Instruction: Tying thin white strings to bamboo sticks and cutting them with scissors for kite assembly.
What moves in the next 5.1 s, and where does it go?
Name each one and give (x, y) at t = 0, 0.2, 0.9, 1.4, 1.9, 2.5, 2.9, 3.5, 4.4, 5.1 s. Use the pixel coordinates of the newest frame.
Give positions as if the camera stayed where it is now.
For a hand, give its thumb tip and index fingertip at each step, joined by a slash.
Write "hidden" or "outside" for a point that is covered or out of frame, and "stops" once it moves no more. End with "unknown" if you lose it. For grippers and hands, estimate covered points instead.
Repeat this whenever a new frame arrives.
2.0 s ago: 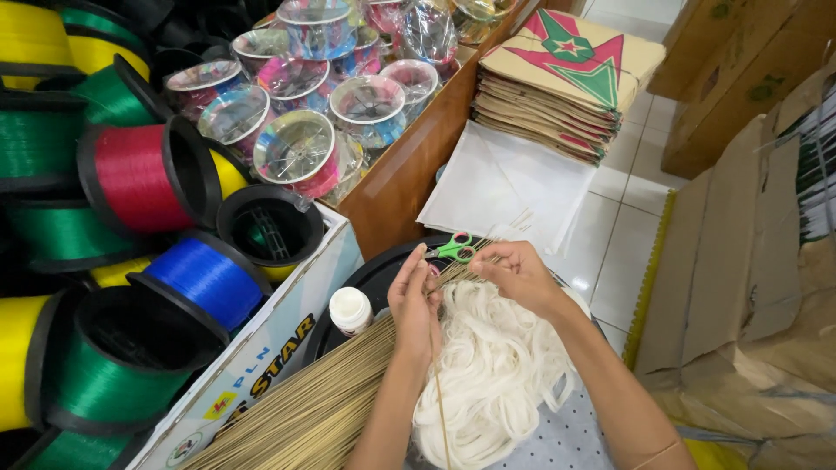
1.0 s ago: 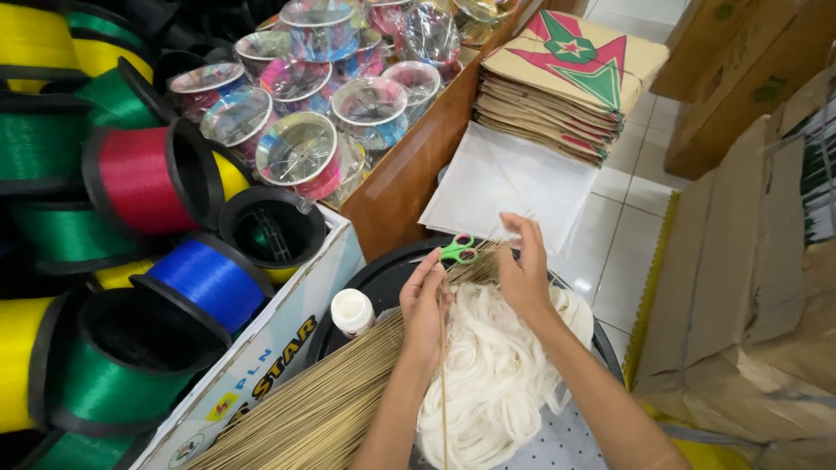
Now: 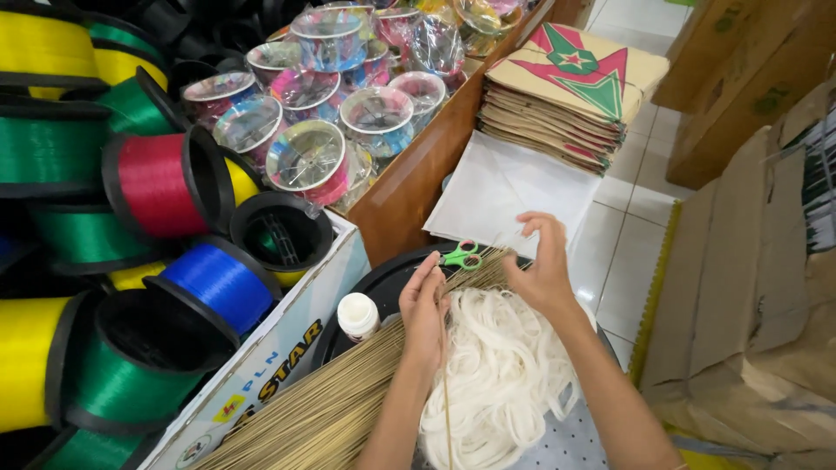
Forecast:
thin white string: (475, 248) (468, 255) (466, 251) (458, 264) (473, 256) (471, 259) (469, 261) (468, 261) (462, 270) (458, 278)
left hand: (443, 273)/(438, 254) (449, 274)/(445, 256) (464, 275)/(462, 254) (448, 271)/(445, 253) (463, 277)/(461, 257) (468, 280)/(466, 258) (467, 280)/(464, 259) (466, 274)/(462, 250) (450, 278)/(448, 258) (456, 278)/(451, 258)
right hand: (516, 256)/(525, 240) (486, 258)/(505, 263) (483, 249)/(469, 249) (474, 270)/(468, 276) (497, 252)/(490, 244) (472, 260)/(485, 259) (471, 262)/(493, 276) (472, 263)/(494, 280) (493, 287)/(475, 283) (469, 296)/(469, 303)

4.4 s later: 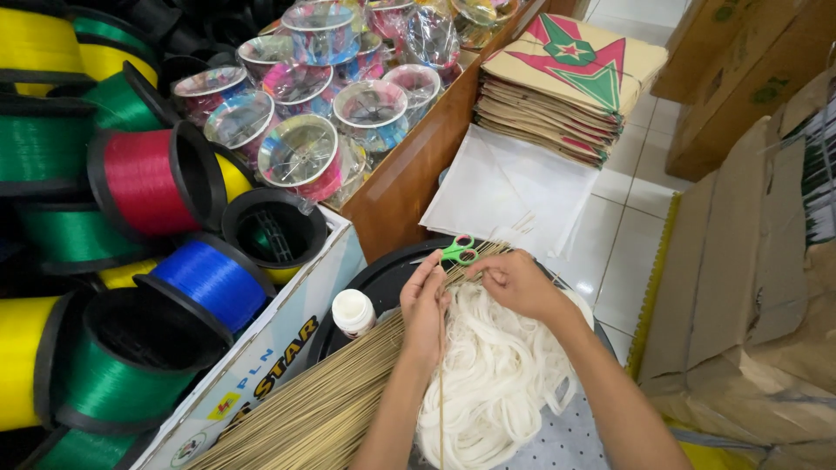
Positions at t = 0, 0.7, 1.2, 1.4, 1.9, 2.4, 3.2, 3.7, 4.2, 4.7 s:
thin white string: (456, 265) (451, 273) (445, 253) (449, 257) (453, 248) (467, 251) stops
left hand: (443, 273)/(441, 253) (450, 273)/(444, 253) (425, 268)/(417, 247) (429, 267)/(421, 245) (451, 268)/(446, 247) (463, 272)/(461, 250) (472, 274)/(468, 248) stops
right hand: (488, 281)/(470, 278) (463, 292)/(463, 298) (481, 263)/(466, 257) (476, 265)/(464, 264) (484, 268)/(475, 270) (469, 256)/(471, 245) (466, 259)/(496, 277) stops

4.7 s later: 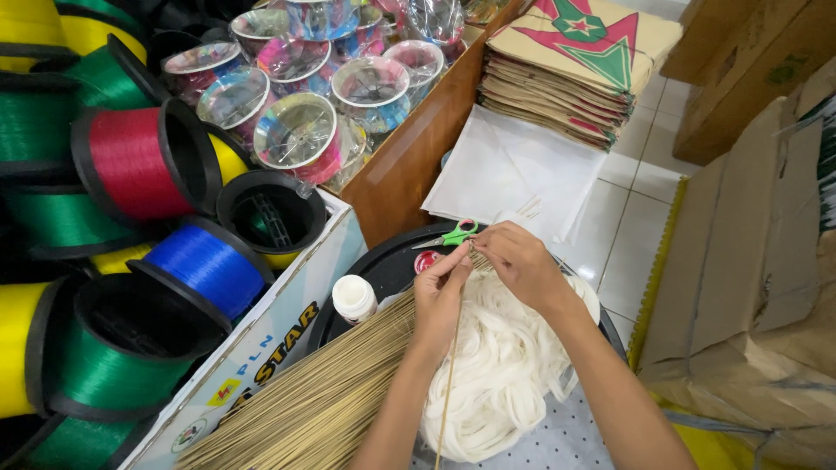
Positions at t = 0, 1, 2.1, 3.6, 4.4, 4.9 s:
crossed bamboo stick kite frame: (449, 381) (445, 381) (443, 384) (433, 385) (435, 373) (440, 349)
thin white string: (472, 242) (472, 237) (465, 244) (438, 240) (422, 229) (438, 191)
left hand: (475, 261)/(470, 235) (461, 261)/(458, 242) (437, 254)/(429, 232) (404, 247)/(393, 227) (393, 207)/(382, 192) (408, 166)/(397, 148)
right hand: (474, 244)/(497, 266) (484, 235)/(484, 238) (500, 264)/(496, 274) (484, 258)/(474, 250) (479, 287)/(474, 288) (505, 276)/(507, 278)

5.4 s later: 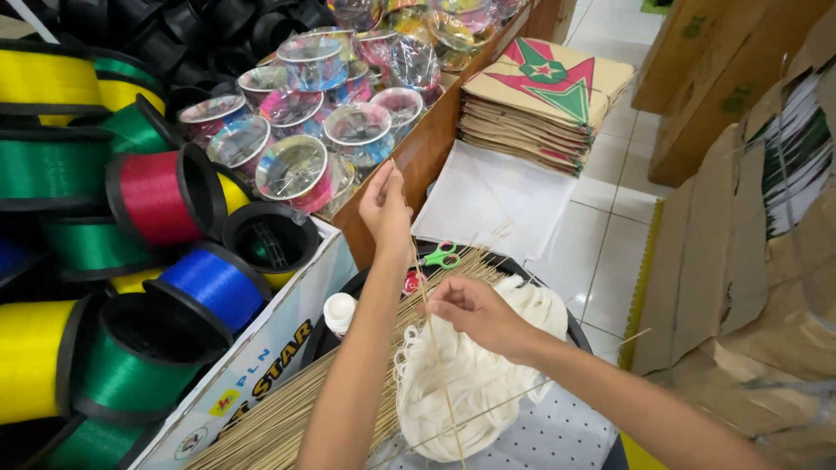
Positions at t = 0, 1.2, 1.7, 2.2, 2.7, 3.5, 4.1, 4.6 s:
crossed bamboo stick kite frame: (434, 339) (445, 301) (445, 238) (440, 250) (430, 256) (423, 265) stops
thin white string: (413, 242) (442, 234) (442, 179) (435, 200) (424, 213) (415, 219) stops
left hand: (400, 175)/(391, 163) (444, 255)/(435, 232) (449, 281)/(448, 256) (448, 305)/(452, 293) (440, 312)/(442, 293) (434, 318)/(435, 286) stops
right hand: (427, 306)/(424, 309) (442, 225)/(444, 220) (438, 191)/(443, 188) (436, 222)/(434, 219) (440, 254)/(435, 253) (440, 288)/(437, 289) (441, 299)/(439, 301) (438, 302)/(441, 303)

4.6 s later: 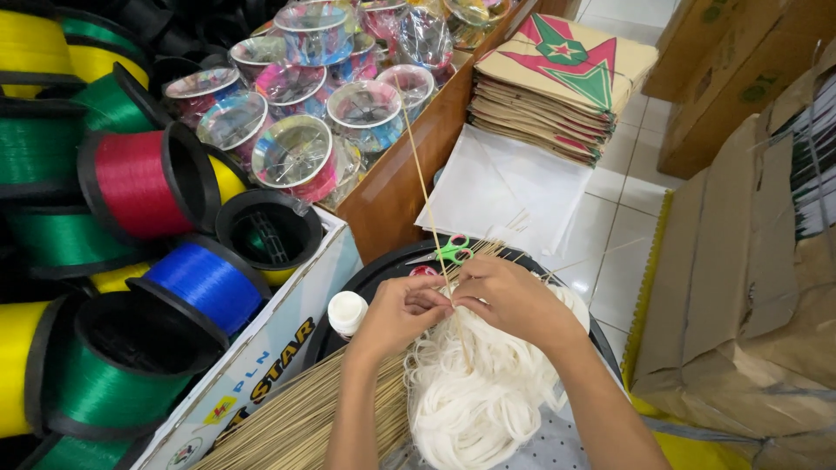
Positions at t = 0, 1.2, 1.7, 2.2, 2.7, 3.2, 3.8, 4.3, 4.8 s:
crossed bamboo stick kite frame: (441, 261) (435, 261) (424, 261) (421, 258) (422, 258) (427, 255) (418, 257) (407, 257) (406, 256)
thin white string: (434, 209) (418, 196) (416, 181) (425, 158) (479, 133) (506, 124) (589, 123) (506, 138) (504, 134)
left hand: (448, 317)/(449, 282) (446, 310)/(442, 275) (438, 296)/(430, 261) (434, 294)/(425, 263) (431, 301)/(424, 267) (431, 307)/(436, 283) (414, 315)/(423, 291) (404, 314)/(414, 290) (409, 319)/(409, 286)
right hand: (454, 302)/(457, 303) (452, 290)/(459, 297) (478, 256)/(470, 260) (505, 240)/(500, 240) (572, 200)/(566, 204) (622, 193)/(614, 193) (680, 176)/(670, 177) (613, 200)/(613, 201) (605, 203)/(609, 199)

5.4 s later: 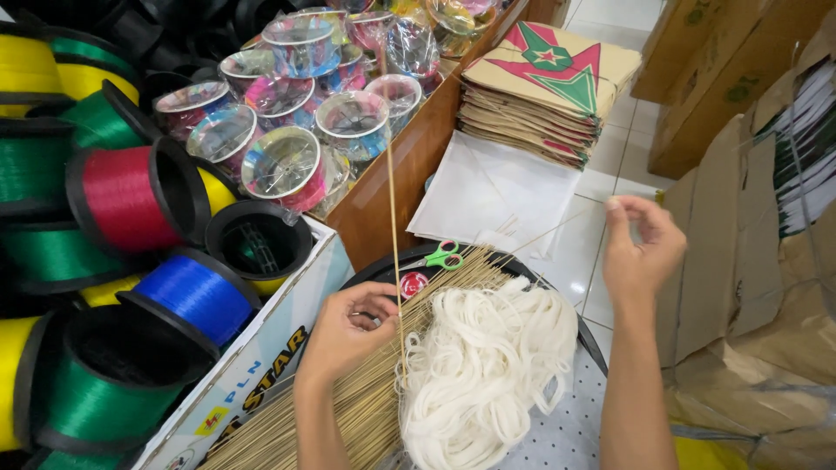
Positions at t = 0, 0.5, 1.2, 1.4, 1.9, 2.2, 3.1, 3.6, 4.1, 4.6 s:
crossed bamboo stick kite frame: (396, 261) (423, 263) (443, 265) (443, 265) (444, 265) (444, 266) (420, 262) (402, 262) (398, 261) (395, 270)
thin white string: (494, 150) (447, 177) (439, 215) (436, 215) (439, 218) (437, 218) (446, 181) (484, 147) (483, 147) (474, 165)
left hand: (401, 326)/(400, 293) (433, 313)/(427, 284) (446, 309)/(445, 282) (445, 309)/(447, 281) (447, 312)/(450, 278) (444, 311)/(449, 279) (426, 304)/(420, 277) (400, 313)/(397, 288) (400, 320)/(399, 304) (402, 351)/(408, 321)
right hand: (612, 202)/(613, 199) (500, 248)/(497, 247) (457, 282)/(449, 286) (454, 289)/(448, 292) (452, 295)/(456, 301) (450, 301)/(456, 304) (502, 264)/(500, 264) (583, 223)/(580, 224) (589, 220)/(585, 221) (584, 227)/(583, 228)

